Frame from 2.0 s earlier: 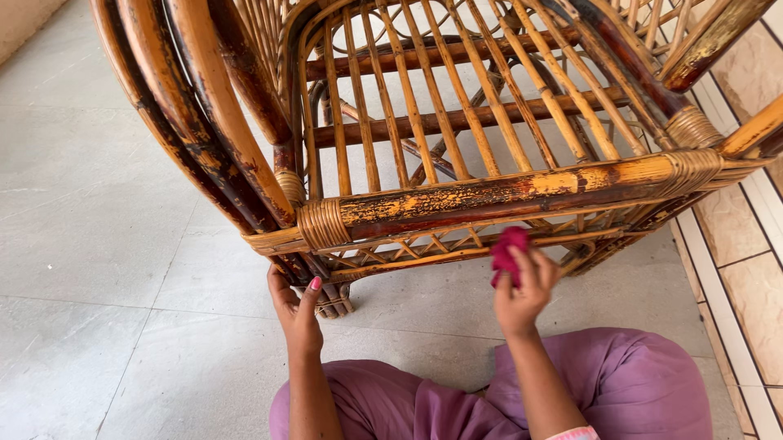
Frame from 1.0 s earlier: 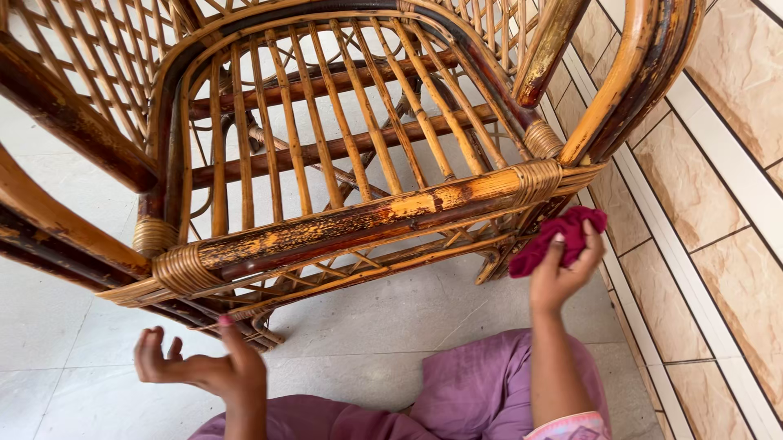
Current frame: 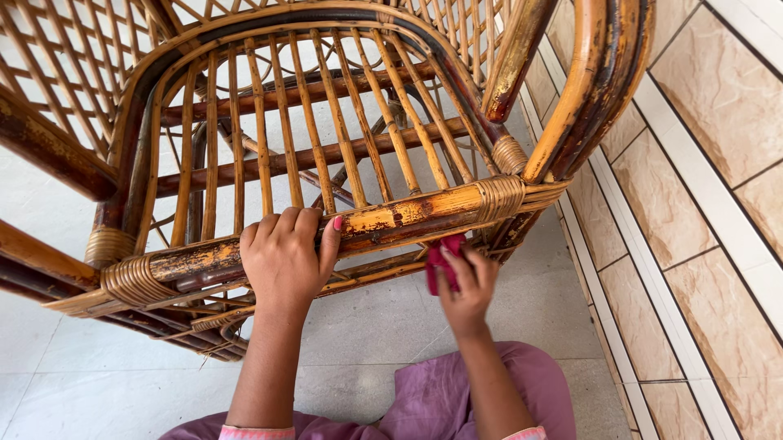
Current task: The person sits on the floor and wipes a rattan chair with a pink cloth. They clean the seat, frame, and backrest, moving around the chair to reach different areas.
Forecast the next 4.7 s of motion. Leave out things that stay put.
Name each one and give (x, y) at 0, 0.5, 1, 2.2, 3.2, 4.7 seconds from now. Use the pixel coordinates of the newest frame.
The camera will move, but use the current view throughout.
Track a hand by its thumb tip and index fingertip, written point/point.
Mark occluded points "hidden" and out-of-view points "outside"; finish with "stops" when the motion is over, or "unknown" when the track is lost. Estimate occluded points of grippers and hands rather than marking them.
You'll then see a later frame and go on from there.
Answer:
pink cloth: (443, 263) (528, 244) (492, 248) (484, 269) (477, 280) (542, 207)
right hand: (440, 263)/(445, 252) (541, 245)/(564, 229) (482, 249)/(518, 233) (511, 256)/(510, 247) (500, 265)/(508, 267) (544, 207)/(582, 183)

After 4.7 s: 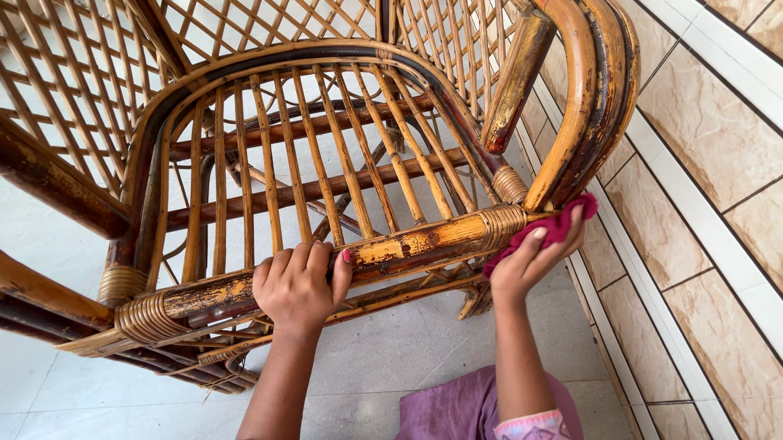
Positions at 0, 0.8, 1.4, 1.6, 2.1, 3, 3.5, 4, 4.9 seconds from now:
pink cloth: (542, 232) (479, 221) (399, 241) (369, 254) (264, 279) (247, 278) (294, 229) (324, 212) (103, 83)
rattan chair: (316, 183) (316, 183) (316, 183) (316, 183) (316, 183) (305, 172) (316, 142) (341, 115) (318, 112)
left hand: (340, 245)/(325, 252) (344, 242)/(320, 257) (357, 279)/(321, 253) (329, 298)/(307, 237) (85, 360)/(59, 346) (96, 344)/(137, 318) (165, 336)/(180, 303) (292, 335)/(266, 300) (284, 328)/(266, 304)
right hand: (544, 232)/(578, 208) (462, 214)/(464, 198) (349, 230)/(368, 231) (302, 247)/(319, 242) (197, 280)/(228, 273) (182, 280)/(212, 270) (248, 237)/(275, 226) (328, 210)/(328, 205) (75, 123)/(59, 29)

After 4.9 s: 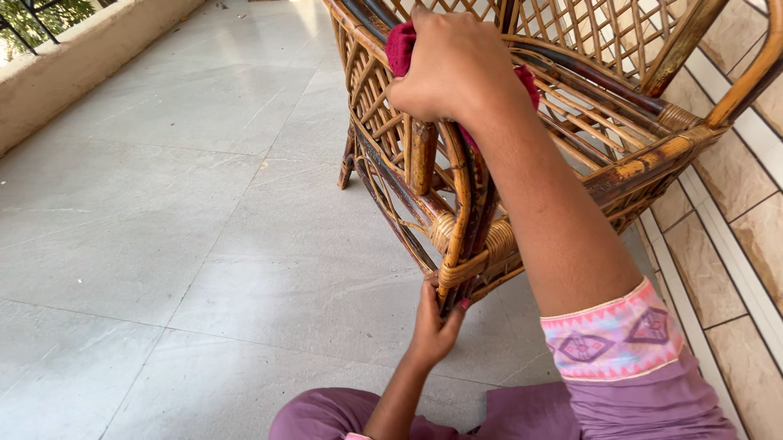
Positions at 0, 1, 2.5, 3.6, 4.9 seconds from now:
pink cloth: (447, 67) (538, 137) (722, 164) outside (676, 182)
rattan chair: (520, 122) (520, 133) (538, 130) (526, 141) (501, 153)
left hand: (463, 298)/(451, 274) (485, 349)/(469, 326) (283, 65)/(297, 70) (330, 76)/(330, 94) (414, 173)/(381, 140)
right hand: (422, 92)/(429, 26) (469, 160)/(483, 98) (691, 165)/(729, 105) (747, 155)/outside (662, 164)/(692, 137)

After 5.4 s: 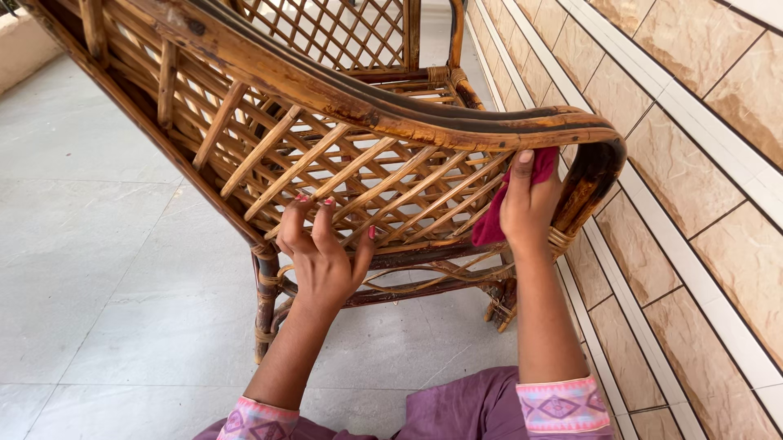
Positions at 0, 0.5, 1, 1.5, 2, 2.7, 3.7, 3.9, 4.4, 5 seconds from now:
pink cloth: (508, 202) (499, 213) (496, 241) (494, 266) (525, 225) (462, 258) (424, 318) (415, 308) (394, 329) (396, 319)
left hand: (369, 225)/(325, 198) (379, 217)/(315, 173) (369, 224)/(311, 183) (369, 224)/(312, 185) (363, 233)/(312, 186) (354, 256)/(317, 224) (420, 338)/(427, 312) (410, 324)/(414, 311) (394, 346)/(397, 336) (389, 320)/(383, 301)
right hand: (526, 153)/(518, 147) (526, 174)/(503, 191) (492, 221)/(502, 196) (482, 292)/(491, 258) (515, 248)/(531, 215) (443, 279)/(459, 248) (447, 301)/(446, 266) (458, 289)/(462, 264) (383, 358)/(385, 290) (405, 337)/(398, 302)

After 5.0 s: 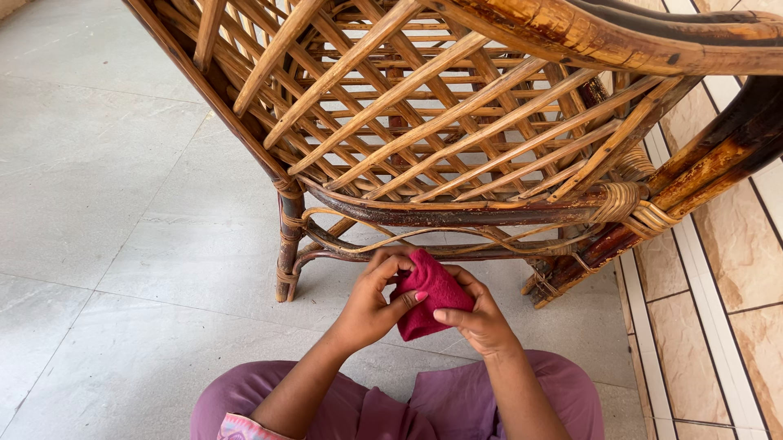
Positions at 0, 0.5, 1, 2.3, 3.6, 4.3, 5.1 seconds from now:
pink cloth: (431, 293) (439, 289) (477, 249) (505, 242) (549, 238) (520, 250) (538, 250)
left hand: (425, 295)/(419, 271) (415, 284)/(415, 269) (389, 255)/(378, 228) (390, 261)/(371, 241) (387, 261)/(370, 243) stops
right hand: (439, 315)/(434, 273) (429, 296)/(445, 264) (462, 239)/(480, 222) (492, 237)/(515, 219) (545, 246)/(561, 221) (513, 267)/(526, 242) (538, 263)/(557, 232)

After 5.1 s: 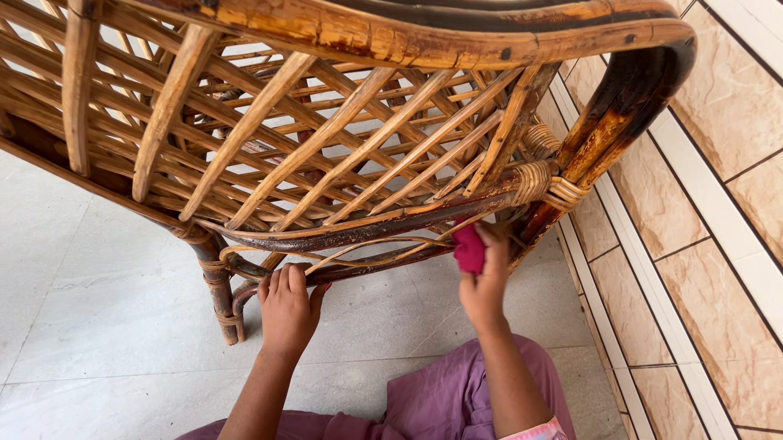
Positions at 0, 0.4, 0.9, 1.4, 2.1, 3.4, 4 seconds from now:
pink cloth: (470, 247) (467, 252) (471, 254) (443, 272) (453, 263) (406, 285) (455, 274)
right hand: (474, 258)/(482, 227) (464, 260)/(481, 238) (467, 266)/(487, 243) (443, 286)/(458, 258) (452, 280)/(460, 253) (410, 297)/(408, 276) (450, 287)/(464, 262)

